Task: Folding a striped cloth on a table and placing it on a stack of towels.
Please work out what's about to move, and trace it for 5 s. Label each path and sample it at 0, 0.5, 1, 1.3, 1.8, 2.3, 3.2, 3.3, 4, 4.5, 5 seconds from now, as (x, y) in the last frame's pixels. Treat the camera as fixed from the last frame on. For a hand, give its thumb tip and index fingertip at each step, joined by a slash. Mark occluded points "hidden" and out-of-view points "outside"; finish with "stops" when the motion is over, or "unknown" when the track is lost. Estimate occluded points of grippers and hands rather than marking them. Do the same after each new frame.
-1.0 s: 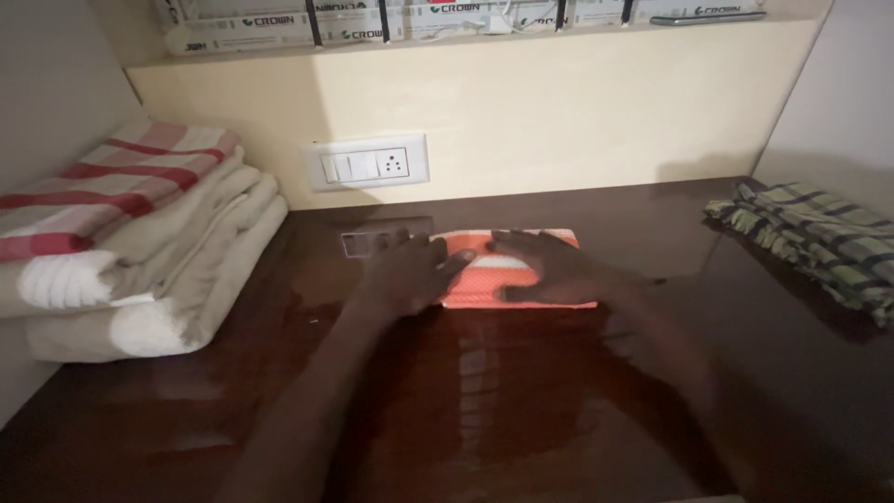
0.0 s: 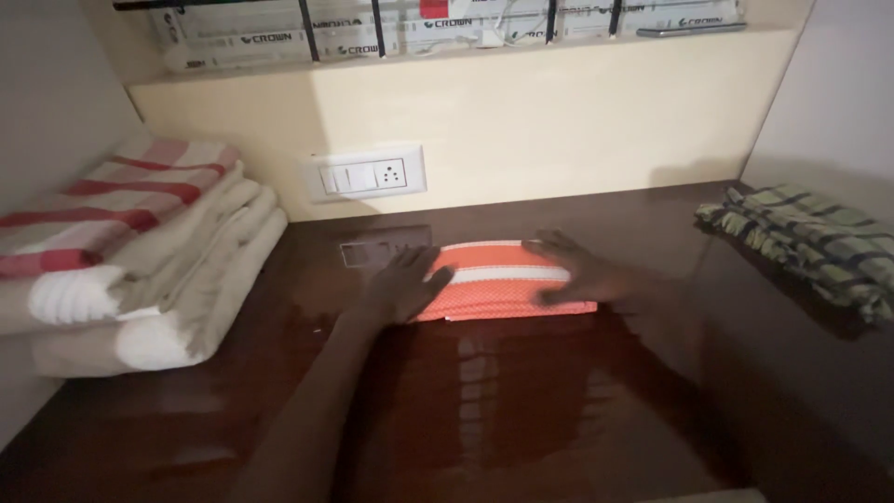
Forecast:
orange and white striped cloth: (503, 281) (508, 287) (523, 290) (516, 288) (501, 255) (504, 255) (518, 253) (516, 256) (502, 281) (498, 303) (495, 305)
left hand: (448, 270)/(433, 245) (467, 258)/(447, 250) (463, 258)/(456, 251) (446, 281)/(455, 254) (503, 293)/(498, 253) (506, 278)/(498, 258) (485, 295)/(488, 254) (485, 296)/(490, 257) (419, 250)/(394, 236) (472, 272)/(448, 243) (493, 286)/(475, 255)
right hand: (539, 301)/(529, 244) (565, 230)/(573, 223) (518, 251)/(521, 228) (501, 344)/(480, 271) (556, 272)/(536, 241) (567, 276)/(545, 240) (511, 271)/(512, 234) (531, 262)/(529, 230) (537, 257)/(546, 245) (509, 253)/(512, 252) (484, 260)/(484, 240)

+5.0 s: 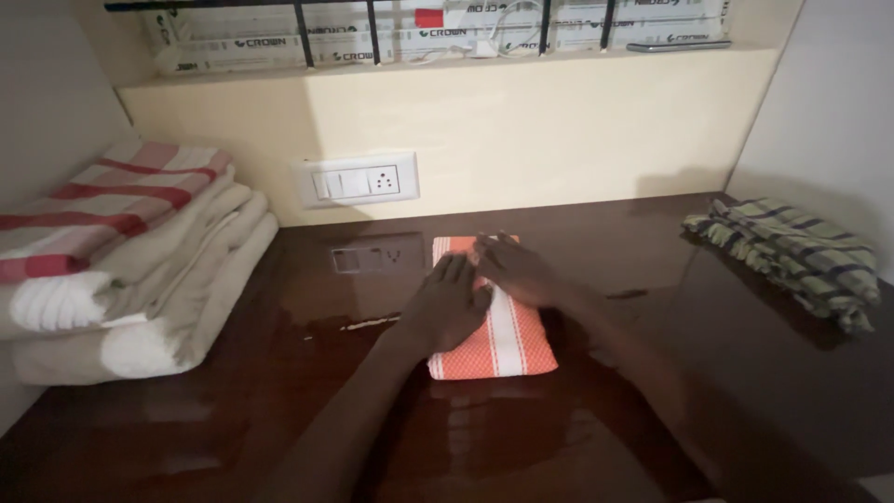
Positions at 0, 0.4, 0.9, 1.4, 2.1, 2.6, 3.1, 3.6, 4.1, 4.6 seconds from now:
orange and white striped cloth: (489, 307) (493, 307) (485, 321) (494, 309) (490, 308) (500, 297) (485, 277) (482, 293) (486, 296) (497, 294)
left hand: (488, 288)/(470, 257) (485, 293)/(461, 258) (452, 267)/(453, 262) (475, 273)/(463, 264) (482, 279)/(458, 256) (488, 277)/(465, 254) (436, 225)/(466, 237) (454, 277)/(451, 273) (484, 289)/(475, 254) (490, 289)/(477, 254)
right hand: (479, 262)/(479, 243) (479, 275)/(471, 249) (466, 367)/(459, 304) (476, 262)/(472, 249) (525, 241)/(551, 256) (512, 237)/(521, 251) (482, 232)/(467, 237) (509, 259)/(523, 236) (474, 256)/(465, 255) (492, 235)/(497, 229)

